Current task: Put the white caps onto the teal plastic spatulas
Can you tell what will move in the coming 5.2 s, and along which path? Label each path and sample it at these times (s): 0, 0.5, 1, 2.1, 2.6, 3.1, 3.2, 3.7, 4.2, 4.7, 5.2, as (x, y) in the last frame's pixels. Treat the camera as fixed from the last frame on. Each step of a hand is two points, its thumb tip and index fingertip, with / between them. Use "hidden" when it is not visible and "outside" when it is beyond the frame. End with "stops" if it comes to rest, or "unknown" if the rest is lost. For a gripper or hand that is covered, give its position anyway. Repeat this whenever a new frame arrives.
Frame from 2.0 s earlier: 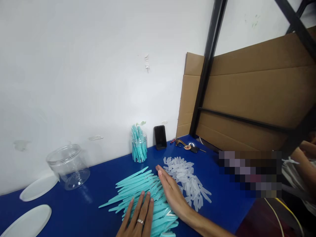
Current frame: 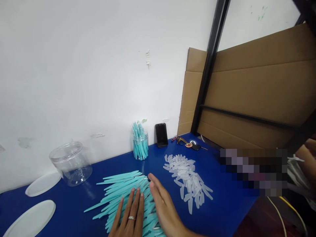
pile of teal plastic spatulas: (131, 201) (128, 198) (126, 190) stops
left hand: (150, 229)/(145, 197) (147, 226)/(142, 186) (121, 188)/(122, 168) (122, 171)/(117, 173) (139, 141)/(136, 135) (142, 136)/(138, 133) (142, 137)/(137, 133) (143, 130)/(136, 118) (145, 134)/(141, 124) (146, 138)/(144, 128) (148, 138)/(147, 127)
right hand: (149, 180)/(148, 175) (150, 155)/(144, 153) (168, 139)/(164, 145) (166, 158)/(167, 160) (167, 159)/(166, 161) (167, 158)/(165, 159) (167, 158)/(165, 159) (162, 160)/(165, 159) stops

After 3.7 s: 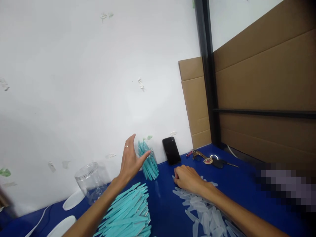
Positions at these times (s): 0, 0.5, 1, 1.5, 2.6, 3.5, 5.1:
empty clear plastic jar: (92, 183) (92, 183) (92, 183) (92, 183) (92, 183) (92, 183) (95, 195)
left hand: (146, 148)/(139, 137) (151, 151)/(147, 141) (153, 155)/(150, 145) (155, 155)/(153, 143) (154, 153)/(152, 145) (95, 171)/(87, 166) (91, 188)/(64, 168)
right hand: (174, 180)/(178, 179) (175, 182)/(177, 178) (175, 182)/(178, 178) (174, 180)/(179, 180) (179, 179)/(179, 182) (165, 174)/(166, 165) (177, 147)/(174, 152)

